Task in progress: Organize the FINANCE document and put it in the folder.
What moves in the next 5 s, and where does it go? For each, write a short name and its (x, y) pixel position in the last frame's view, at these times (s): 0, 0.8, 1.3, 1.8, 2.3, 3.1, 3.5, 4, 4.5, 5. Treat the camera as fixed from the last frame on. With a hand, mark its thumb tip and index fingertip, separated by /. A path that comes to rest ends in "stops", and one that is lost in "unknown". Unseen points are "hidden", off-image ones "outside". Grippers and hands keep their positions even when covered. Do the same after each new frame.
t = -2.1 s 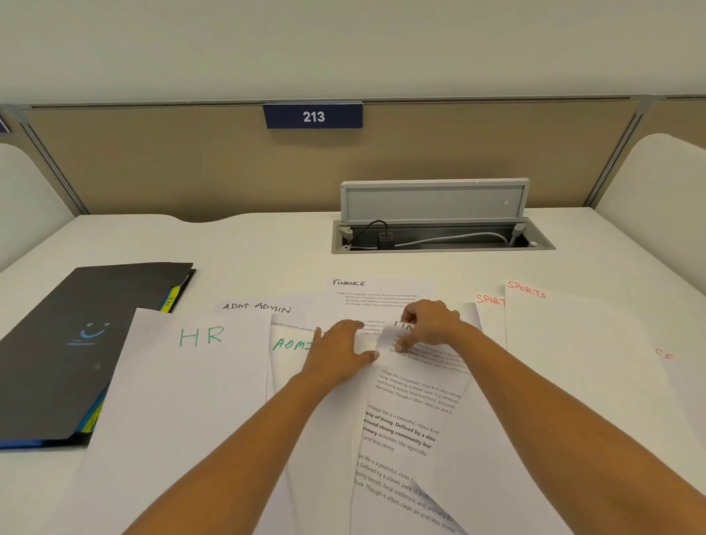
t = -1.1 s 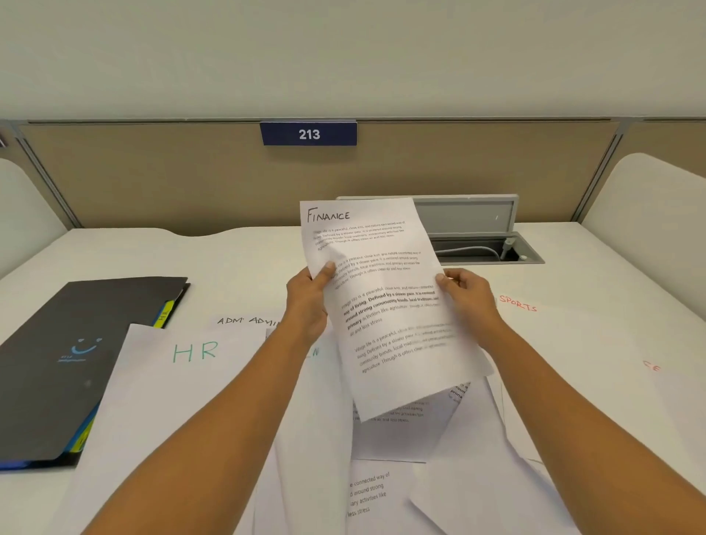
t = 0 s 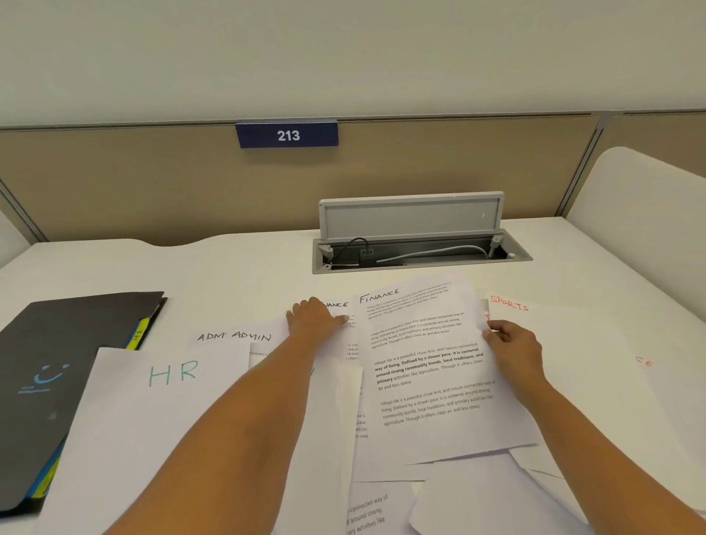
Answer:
printed FINANCE sheets: (436, 370) (431, 355) (417, 320) (408, 304) (415, 262) (406, 358) (436, 347) (429, 321) (377, 386) (366, 379)
cream envelopes marked ADMIN: (314, 447) (314, 447) (314, 447) (314, 447) (314, 447) (314, 447) (291, 480) (291, 502) stops
left hand: (346, 313)/(314, 306) (343, 298)/(332, 293) (363, 232)/(346, 200) (328, 188)/(344, 201) (355, 254)/(356, 242) (328, 364)/(320, 357) (321, 398)/(305, 365) (312, 353)/(314, 352) (312, 390)/(317, 362) (315, 398)/(312, 368)
right hand: (486, 331)/(483, 324) (480, 323)/(480, 317) (467, 305)/(467, 310) (460, 292)/(473, 294) (473, 265)/(488, 267) (454, 348)/(451, 334) (485, 343)/(484, 327) (477, 337)/(484, 324) (447, 366)/(440, 366) (507, 402)/(517, 373)

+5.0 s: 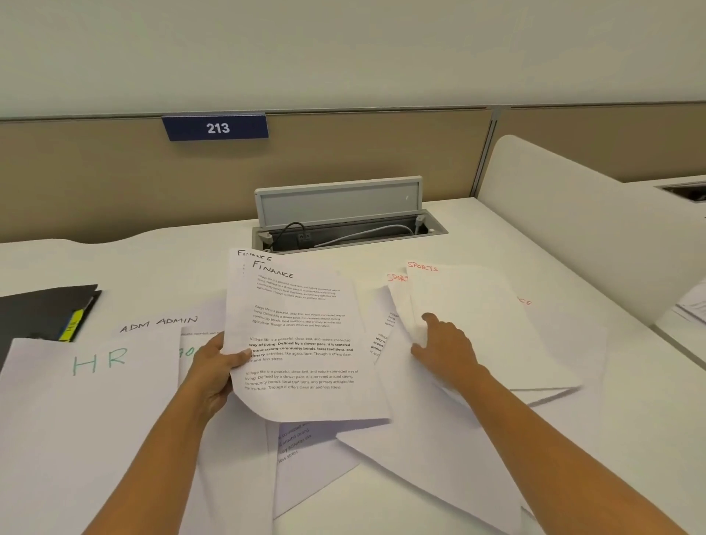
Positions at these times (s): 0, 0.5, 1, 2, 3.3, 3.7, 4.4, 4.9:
printed FINANCE sheets: (300, 336) (284, 313) (293, 324) (287, 325) (314, 275) (320, 280) (317, 273) (348, 265)
white envelope marked HR: (83, 436) (83, 436) (83, 436) (83, 436) (75, 461) (230, 407) (314, 390) (384, 396)
white envelope marked HR: hidden hidden hidden hidden outside outside (282, 449) (325, 465)
cream envelopes marked ADMIN: (237, 452) (237, 452) (237, 452) (237, 452) (237, 452) (237, 452) (340, 515) (239, 481)
printed ADMIN sheets: (163, 322) (163, 322) (163, 322) (163, 322) (163, 322) (163, 322) (163, 322) (181, 389)
cream envelope marked SPORTS: (485, 325) (470, 319) (480, 313) (505, 307) stops
cream envelope marked SPORTS: (403, 300) (394, 306) (500, 351) (422, 325) stops
white envelope marked FINANCE: (436, 430) (436, 430) (436, 430) (434, 414) (392, 437) stops
left hand: (253, 356)/(251, 333) (239, 335)/(236, 312) (248, 346)/(246, 323) (240, 347)/(241, 324) (210, 396)/(166, 383) (282, 352)/(266, 336) (254, 363)/(199, 358) (257, 355)/(249, 342)
right hand: (418, 341)/(426, 319) (404, 338)/(400, 320) (437, 329)/(431, 302) (368, 349)/(378, 319) (362, 308)/(364, 293) (367, 313)/(369, 298) (363, 309)/(365, 293) (387, 304)/(393, 289)

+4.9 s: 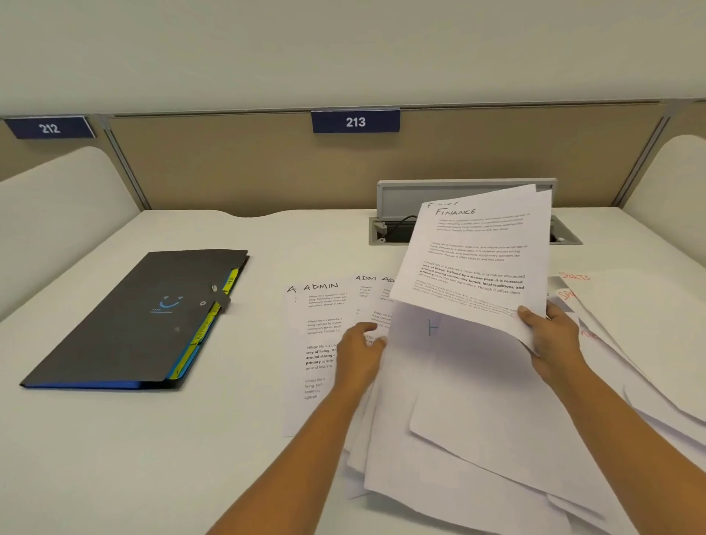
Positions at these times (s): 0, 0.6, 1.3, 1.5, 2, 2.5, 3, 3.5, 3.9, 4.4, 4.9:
printed FINANCE sheets: (477, 263) (501, 257) (517, 257) (527, 256) (509, 252) (482, 254) (429, 268) (374, 268) (323, 270) (331, 275) (337, 273)
white envelope marked HR: (502, 403) (487, 396) (493, 404) (512, 423) (498, 420) (479, 393) (484, 394) (484, 394) (434, 389) (401, 401) (357, 406)
white envelope marked HR: (436, 452) (407, 446) (398, 433) (411, 448) (397, 400) (379, 385) (384, 400) (384, 400) (384, 400) (384, 400) hidden
cream envelopes marked ADMIN: (359, 441) (347, 426) (413, 326) (450, 329) (354, 369) (322, 366) (310, 299) stops
printed ADMIN sheets: (325, 347) (327, 339) (298, 289) stops
left hand: (383, 333)/(374, 320) (325, 343)/(322, 322) (407, 329)/(410, 331) (420, 338)/(434, 335) (359, 306)/(362, 322) (315, 317)/(301, 304) (331, 276)/(355, 295) (335, 308)/(331, 292) (298, 312)/(291, 296) (308, 315)/(301, 300) (312, 315)/(305, 299)
right hand: (517, 308)/(522, 294) (526, 304)/(534, 291) (543, 307)/(553, 294) (552, 305)/(562, 293) (535, 303)/(543, 289) (514, 299)/(522, 286) (476, 306)/(478, 291) (463, 316)/(465, 312) (397, 365)/(404, 336) (429, 351)/(446, 329) (384, 355)/(391, 327)

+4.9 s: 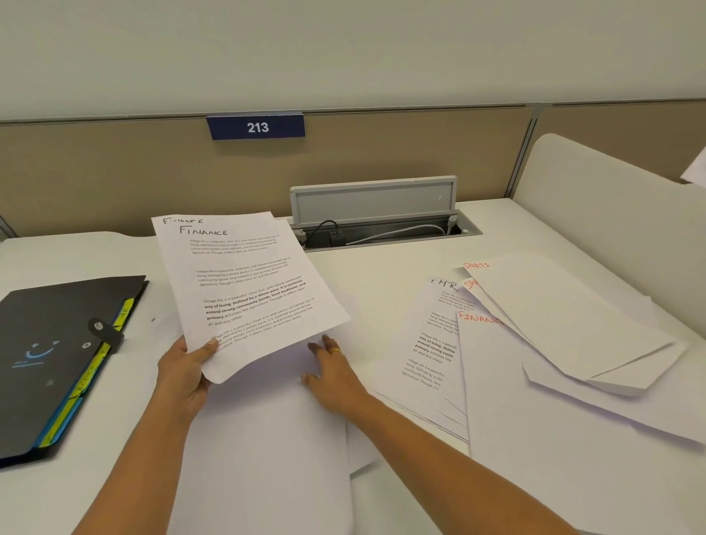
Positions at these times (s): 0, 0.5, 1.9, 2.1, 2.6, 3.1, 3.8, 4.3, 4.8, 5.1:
printed FINANCE sheets: (245, 290) (241, 295) (356, 300) (353, 287) (345, 278) (318, 283) (315, 286) (326, 290) (307, 287) (278, 291)
white envelope marked HR: (265, 436) (272, 415) stops
cream envelope marked SPORTS: (563, 312) (563, 312) (572, 311) (540, 317) (487, 318) (492, 316) (541, 319) (573, 300) stops
cream envelope marked SPORTS: (524, 334) (524, 334) (618, 364) (584, 376) (506, 385) (441, 359) (440, 324) (516, 318) (511, 323) (511, 323)
printed HR sheets: (428, 353) (435, 343) (445, 366) (445, 366) (445, 366) (445, 366) (445, 366) (445, 366) (412, 362) (412, 348)
left hand: (220, 340)/(212, 323) (216, 346)/(208, 328) (320, 337)/(315, 321) (323, 327)/(318, 309) (319, 322)/(314, 304) (297, 326)/(290, 310) (295, 328)/(289, 312) (304, 332)/(298, 316) (284, 331)/(278, 315) (257, 337)/(251, 322)
right hand: (304, 369)/(310, 339) (369, 339)/(395, 317) (542, 336)/(537, 314) (494, 328)/(486, 305) (437, 333)/(433, 327) (470, 341)/(483, 325) (433, 355)/(439, 325) (513, 334)/(510, 312) (422, 357)/(439, 334) (418, 364)/(430, 335)

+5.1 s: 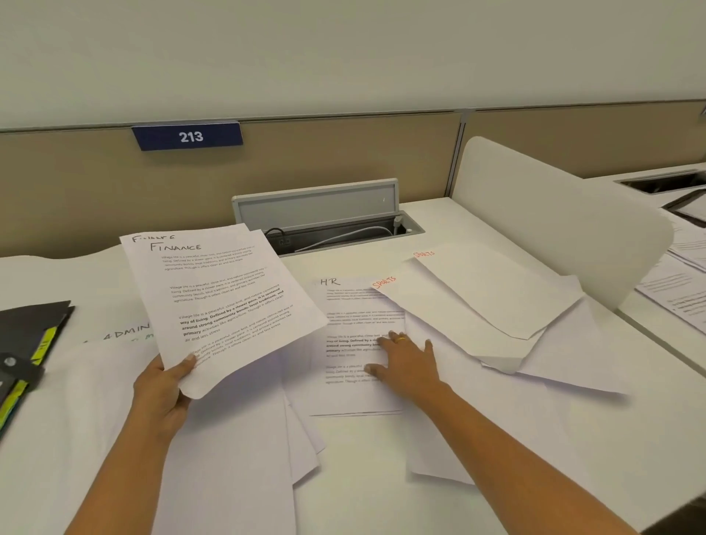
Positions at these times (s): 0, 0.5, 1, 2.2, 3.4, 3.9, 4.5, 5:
printed FINANCE sheets: (218, 303) (214, 324) (249, 339) (159, 365) (164, 313) (70, 316) (77, 317) (121, 311)
black smiley-face folder: (24, 359) (24, 359) (24, 359) (24, 359) (24, 359) outside outside outside
printed HR sheets: (359, 347) (363, 328) stops
left hand: (198, 354)/(191, 338) (177, 377)/(173, 359) (183, 389)/(190, 362) (81, 385)/(87, 375) (51, 382)/(55, 363) (54, 394)/(68, 377) (4, 410)/outside outside
right hand: (366, 362)/(378, 333) (323, 340)/(334, 365) (289, 332)/(289, 321) (211, 346)/(203, 333) (198, 313)/(199, 300) (106, 333)/(111, 315) (113, 325)/(117, 308) (164, 299)/(167, 282)

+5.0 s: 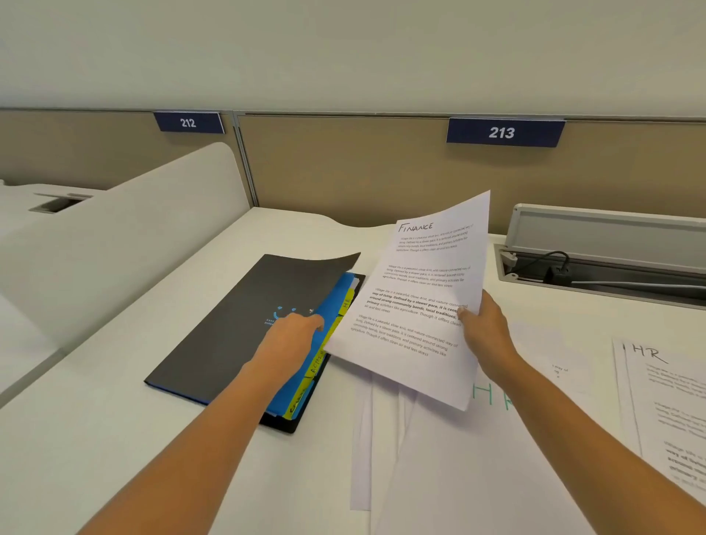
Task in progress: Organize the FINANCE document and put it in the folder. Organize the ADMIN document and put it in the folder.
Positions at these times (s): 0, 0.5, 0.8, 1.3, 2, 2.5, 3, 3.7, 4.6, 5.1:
printed FINANCE sheets: (417, 300) (407, 316) (411, 320) (414, 316) (332, 350) (312, 337) (303, 345) (289, 340) (290, 334) hidden
black smiley-face folder: (254, 334) (256, 331) (256, 330) (255, 329) (236, 323) (232, 326) (234, 329) (239, 330) (248, 337) (260, 339)
left hand: (292, 331)/(318, 316) (324, 347)/(309, 295) (315, 337)/(310, 288) (299, 324)/(304, 287) (285, 304)/(299, 277) (268, 306)/(285, 277) (268, 306)/(284, 279) (259, 303)/(277, 274) (267, 307)/(283, 277) (298, 349)/(320, 321)
right hand: (464, 305)/(463, 285) (461, 317)/(457, 298) (463, 322)/(459, 305) (460, 327)/(454, 307) (378, 347)/(372, 328) (357, 329)/(353, 315) (344, 341)/(335, 332) (334, 366)/(320, 348) (301, 361)/(283, 343) (397, 350)/(385, 340)

